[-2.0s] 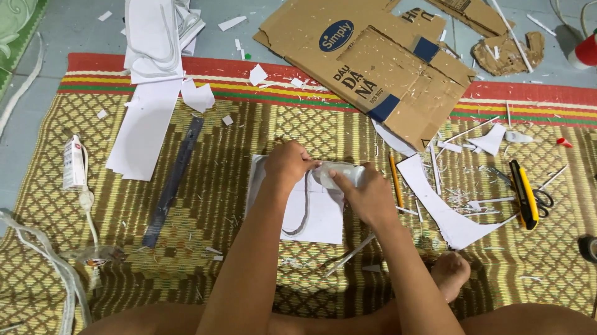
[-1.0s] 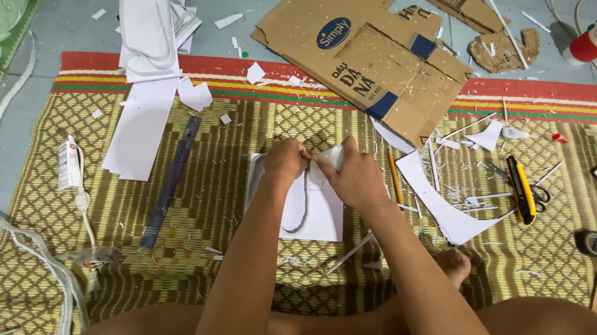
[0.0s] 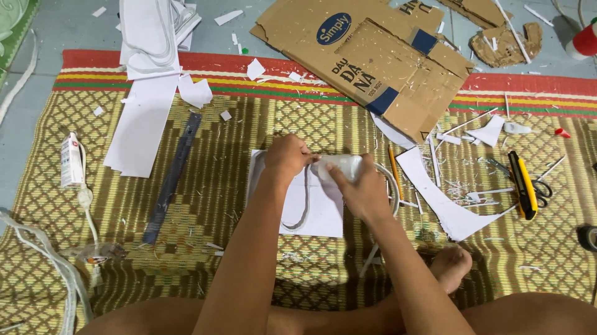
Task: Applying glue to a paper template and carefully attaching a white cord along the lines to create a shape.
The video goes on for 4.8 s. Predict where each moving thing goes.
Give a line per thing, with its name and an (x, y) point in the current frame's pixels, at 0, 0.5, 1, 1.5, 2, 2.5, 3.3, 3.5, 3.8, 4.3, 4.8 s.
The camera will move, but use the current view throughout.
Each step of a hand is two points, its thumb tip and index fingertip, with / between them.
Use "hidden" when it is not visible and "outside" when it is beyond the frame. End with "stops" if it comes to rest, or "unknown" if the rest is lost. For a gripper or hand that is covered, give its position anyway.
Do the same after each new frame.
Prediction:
right hand: (329, 170)/(356, 168) (329, 174)/(349, 182) (331, 176)/(348, 185) (336, 165)/(348, 179) (336, 170)/(351, 180) (325, 185)/(351, 164) (333, 190)/(351, 168) (334, 187)/(353, 173) (335, 184)/(353, 177) (323, 177)/(347, 157) (328, 175)/(349, 164)

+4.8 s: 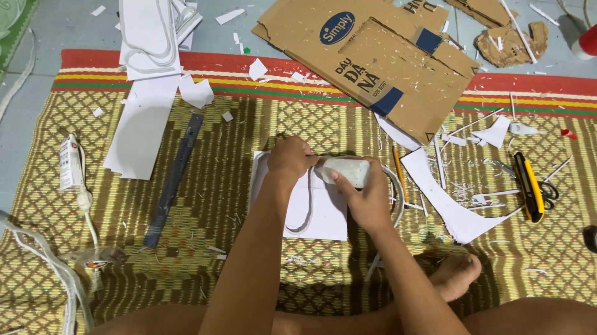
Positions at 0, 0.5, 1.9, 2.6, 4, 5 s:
translucent glue bottle: (344, 172) (348, 171) (353, 172) (340, 177) (342, 176) (382, 185)
right hand: (331, 176)/(352, 164) (341, 165)/(358, 167) (344, 168)/(362, 174) (331, 190)/(355, 177) (343, 181)/(356, 170) (383, 186)/(392, 184)

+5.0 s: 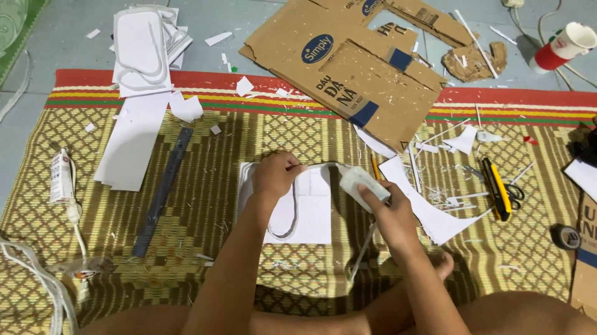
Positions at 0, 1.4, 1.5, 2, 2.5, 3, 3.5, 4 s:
translucent glue bottle: (362, 187) (379, 195) (376, 194) (317, 147) (306, 139) (305, 142) (309, 142) (312, 139)
white cord: (295, 189) (293, 174) (300, 164) (287, 219) (286, 202) stops
white paper template: (286, 205) (299, 218) (285, 220) stops
left hand: (302, 171)/(297, 168) (293, 198)/(283, 177) (310, 202)/(302, 168) (321, 171)/(317, 127) (302, 155)/(300, 135) (302, 153)/(302, 143) (306, 151)/(305, 141) (309, 149)/(309, 138)
right hand: (362, 188)/(372, 187) (372, 201)/(394, 172) (369, 204)/(383, 168) (300, 169)/(317, 129) (291, 148)/(305, 134) (296, 150)/(307, 139) (297, 150)/(311, 137) (302, 148)/(316, 133)

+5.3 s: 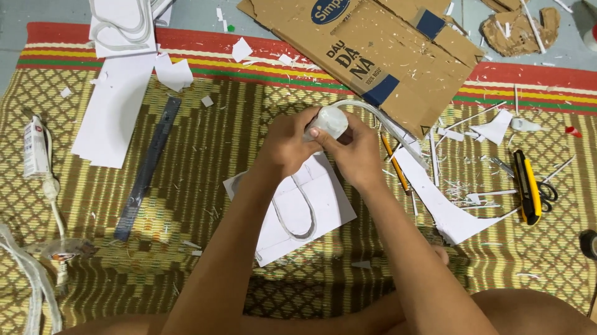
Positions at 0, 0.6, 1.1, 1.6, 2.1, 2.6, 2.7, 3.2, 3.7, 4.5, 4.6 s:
translucent glue bottle: (327, 123) (327, 123) (333, 123) (293, 83) (296, 125) (300, 128) (302, 129) (309, 128) (311, 129) (304, 126) (303, 125)
white cord: (296, 181) (296, 182) (297, 183) (293, 162) (294, 182) (297, 184) stops
left hand: (321, 134)/(322, 122) (324, 135)/(321, 119) (327, 135)/(326, 119) (312, 107)/(285, 73) (318, 136)/(287, 108) (321, 141)/(297, 111) (320, 143)/(297, 113) (324, 143)/(302, 111) (328, 143)/(308, 110) (325, 140)/(301, 110) (323, 140)/(299, 109)
right hand: (313, 134)/(331, 117) (314, 133)/(329, 115) (320, 131)/(336, 113) (387, 102)/(374, 87) (355, 114)/(352, 102) (347, 117)/(347, 107) stops

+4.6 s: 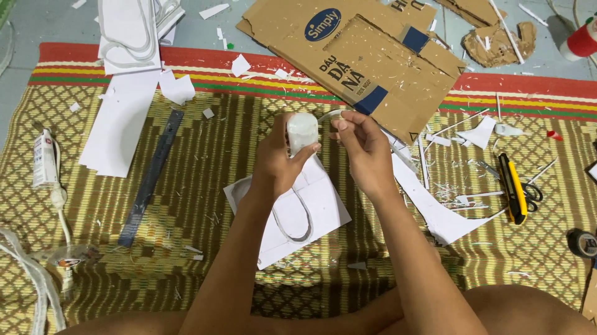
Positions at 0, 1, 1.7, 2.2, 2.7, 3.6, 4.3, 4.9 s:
translucent glue bottle: (302, 133) (301, 139) (371, 157) (375, 147) (425, 129) (447, 153) stops
white cord: (296, 194) (297, 192) (290, 163) (290, 163) (290, 163) (293, 151) (290, 159) (292, 159)
left hand: (321, 147)/(298, 118) (320, 153)/(297, 121) (286, 167)/(272, 149) (286, 178)/(277, 164) (289, 173)/(277, 164) (287, 178)/(284, 163) (285, 175)/(287, 164) (289, 175)/(290, 162)
right hand: (342, 124)/(342, 115) (343, 126)/(343, 116) (375, 164)/(389, 161) (357, 162)/(376, 146) (401, 133)/(440, 117) (330, 148)/(323, 129) (324, 154)/(322, 150) (316, 164)/(320, 162)

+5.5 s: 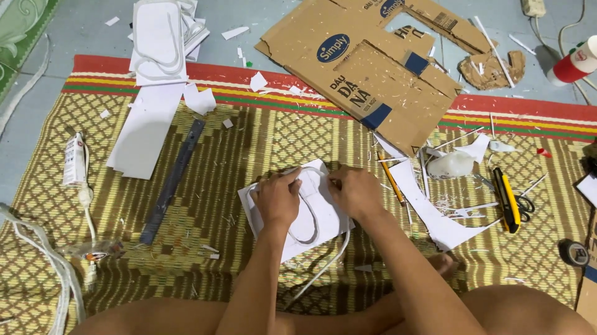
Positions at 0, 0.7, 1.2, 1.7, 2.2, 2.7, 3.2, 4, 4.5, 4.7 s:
right hand: (331, 188)/(328, 179) (328, 188)/(331, 189) (328, 182)/(330, 185) (324, 180)/(312, 177) (326, 186)/(315, 181) (327, 183)/(314, 176) (324, 184)/(309, 172) (337, 186)/(332, 175) (336, 187)/(336, 177) (336, 189)/(336, 179)

